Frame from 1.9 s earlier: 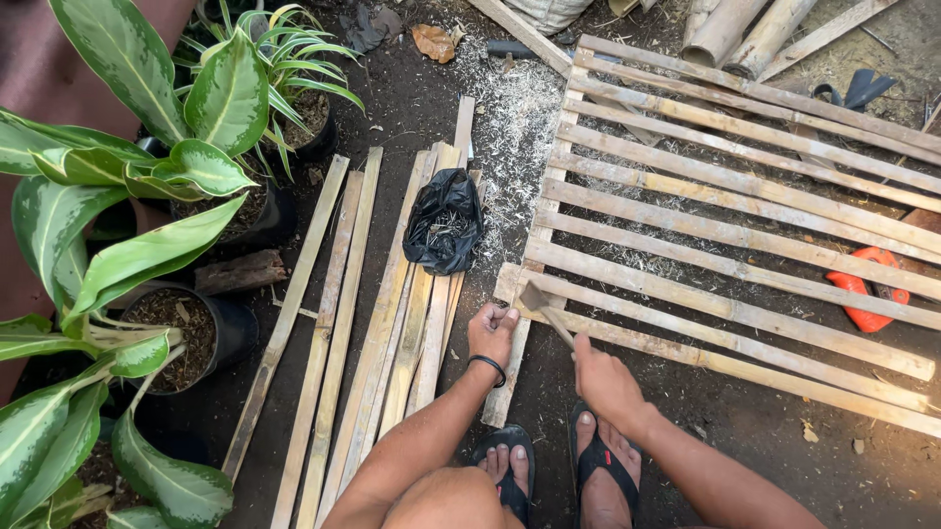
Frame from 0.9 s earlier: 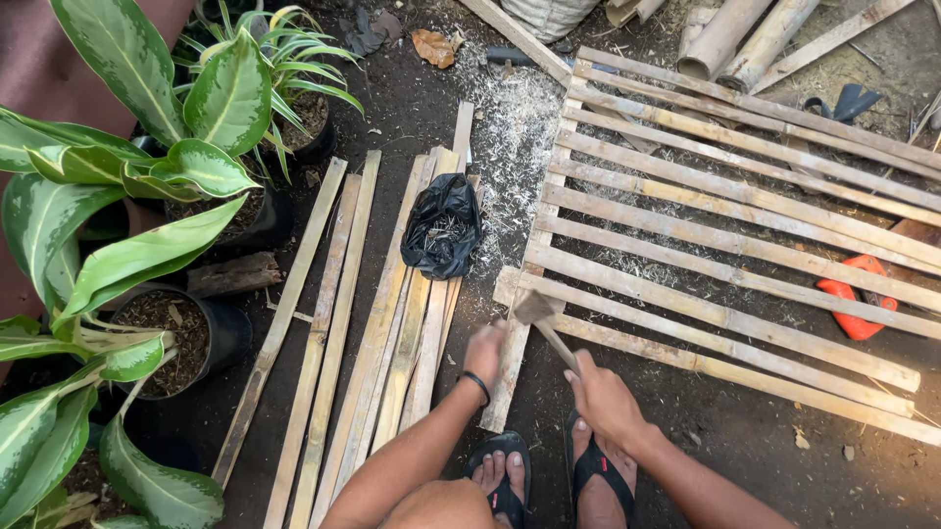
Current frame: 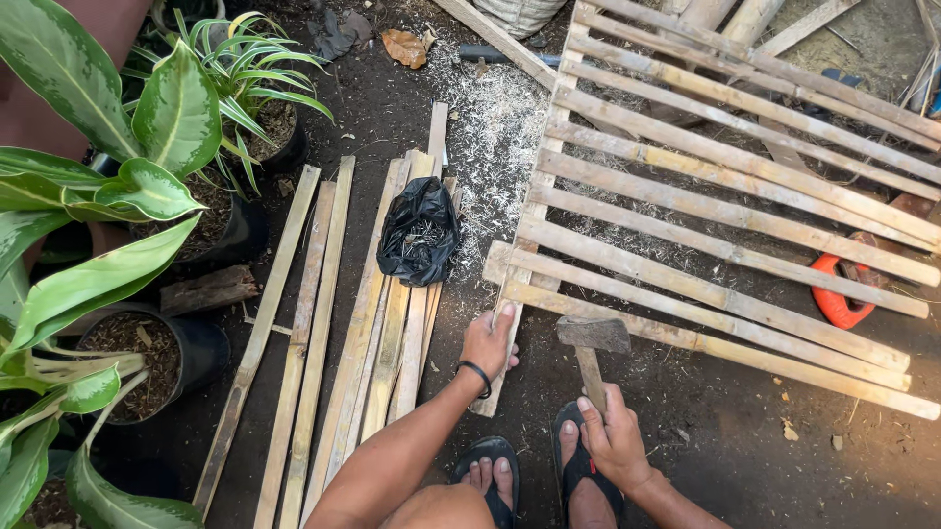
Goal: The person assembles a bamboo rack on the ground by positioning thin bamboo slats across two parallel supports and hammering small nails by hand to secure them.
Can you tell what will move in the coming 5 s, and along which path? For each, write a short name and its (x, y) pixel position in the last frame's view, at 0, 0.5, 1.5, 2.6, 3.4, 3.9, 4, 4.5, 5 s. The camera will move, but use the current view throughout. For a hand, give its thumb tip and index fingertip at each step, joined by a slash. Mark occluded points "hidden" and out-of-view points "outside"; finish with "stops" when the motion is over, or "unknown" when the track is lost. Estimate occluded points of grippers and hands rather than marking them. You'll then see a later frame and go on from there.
hatchet-style hammer with wooden handle: (590, 357) (581, 387) (562, 391) stops
slatted bamboo rack: (725, 203) (715, 208) (714, 219) (715, 200) (711, 194) (713, 196) (711, 198) (709, 199) (715, 204)
small wooden block: (519, 269) (519, 269) (506, 330) (497, 337) (513, 330) stops
left hand: (510, 305)/(511, 327) (505, 314)/(506, 337) (514, 321)/(518, 342) (500, 338)/(501, 369) (502, 330)/(497, 347) (503, 338)/(498, 346) (503, 340)/(500, 351) (504, 344)/(502, 359) (509, 344)/(506, 359)
right hand: (582, 401)/(587, 396) (612, 412)/(620, 392) (532, 352)/(541, 316) (526, 362)/(534, 315) (533, 345)/(553, 301) (537, 349)/(552, 307) (539, 350)/(554, 309) (540, 357)/(554, 311) (541, 371)/(561, 318)

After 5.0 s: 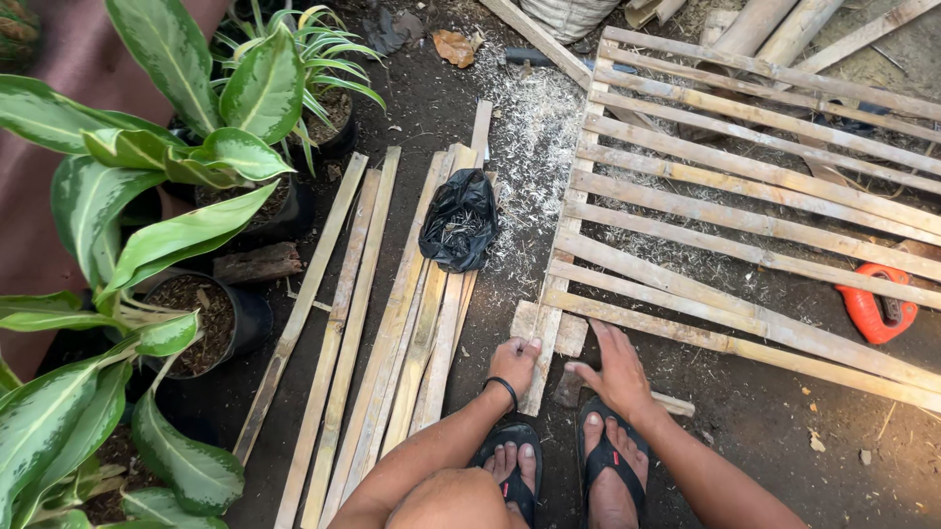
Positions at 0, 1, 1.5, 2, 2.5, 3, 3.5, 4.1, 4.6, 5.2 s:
hatchet-style hammer with wooden handle: (591, 388) (642, 411) (661, 479) stops
thin bamboo slat: (388, 323) (382, 326) (368, 287) (579, 106) (702, 401) (723, 389) (730, 392) (728, 389) (729, 390) (722, 379)
left hand: (538, 341)/(532, 356) (415, 284)/(391, 271) (395, 254)/(375, 241) (571, 43)/(548, 43) (505, 321)/(481, 302) (536, 344)/(517, 321) (533, 346)/(524, 331) (531, 345)/(524, 332) (511, 323)/(507, 311) (448, 213)/(453, 213)
right hand: (569, 369)/(593, 319) (656, 428)/(667, 423) (698, 461)/(711, 468) (731, 401)/(772, 333) (703, 422)/(694, 385) (692, 395)/(704, 366) (664, 385)/(658, 358) (664, 383)/(658, 356) (663, 386)/(661, 356) (644, 413)/(643, 394)

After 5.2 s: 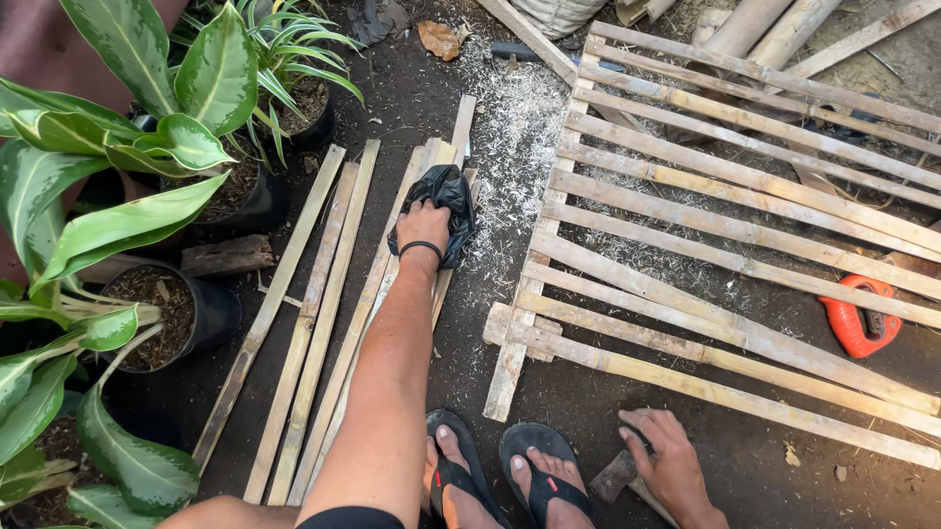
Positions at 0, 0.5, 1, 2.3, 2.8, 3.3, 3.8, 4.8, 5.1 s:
hatchet-style hammer with wooden handle: (632, 483) (632, 483) (632, 483) (645, 507) (643, 494) (592, 388) (541, 369) (578, 357) (551, 368)
thin bamboo slat: (709, 394) (709, 394) (709, 394) (709, 394) (713, 409) stops
left hand: (436, 219)/(442, 219) (440, 240)/(449, 230) (452, 234)/(448, 225) (519, 338)/(519, 330) (519, 345)/(521, 340) (521, 351)/(516, 334) (515, 354)/(509, 334) (511, 359)/(499, 322) (514, 358)/(495, 325)
right hand: (626, 435)/(626, 415) (626, 477)/(623, 458) (618, 504)/(612, 484) (648, 522)/(665, 502) (645, 519)/(652, 496) (598, 440)/(594, 396) (571, 415)/(567, 378) (592, 416)/(597, 373) (582, 413)/(577, 382)

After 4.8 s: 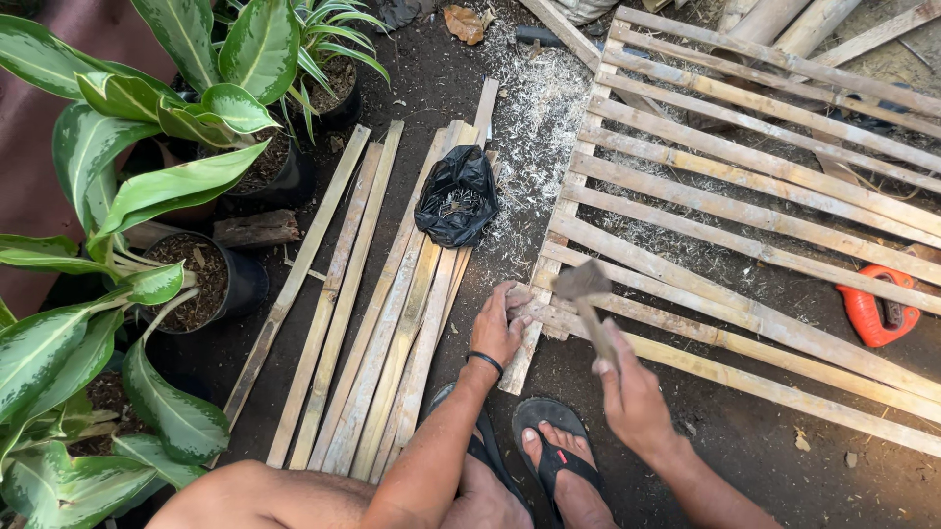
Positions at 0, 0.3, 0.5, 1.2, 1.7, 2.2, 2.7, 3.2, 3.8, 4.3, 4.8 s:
hatchet-style hammer with wooden handle: (590, 312) (563, 322) (587, 310) (568, 321) (584, 322) (558, 322) (552, 341) (564, 392) stops
left hand: (524, 319)/(514, 283) (527, 319)/(510, 286) (527, 319)/(510, 287) (527, 318)/(509, 288) (527, 317)/(510, 288) (508, 305)/(501, 281) (482, 296)/(477, 281) (443, 211)/(443, 199) (441, 197)/(441, 197) (444, 202)/(447, 190) (438, 178)/(436, 171)
right hand: (602, 370)/(607, 331) (592, 369)/(588, 339) (599, 370)/(601, 338) (584, 379)/(581, 346) (590, 369)/(595, 340) (586, 374)/(581, 339) (584, 391)/(576, 355) (594, 421)/(599, 397) (595, 425)/(600, 408) stops

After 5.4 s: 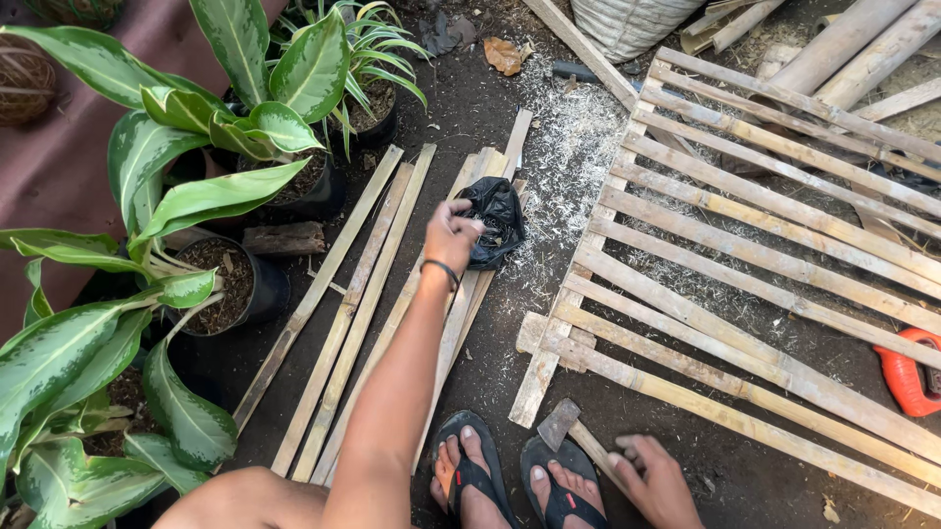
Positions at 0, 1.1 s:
left hand: (484, 227)/(473, 205) (375, 331)/(359, 306)
right hand: (612, 462)/(619, 445) (657, 387)/(645, 383)

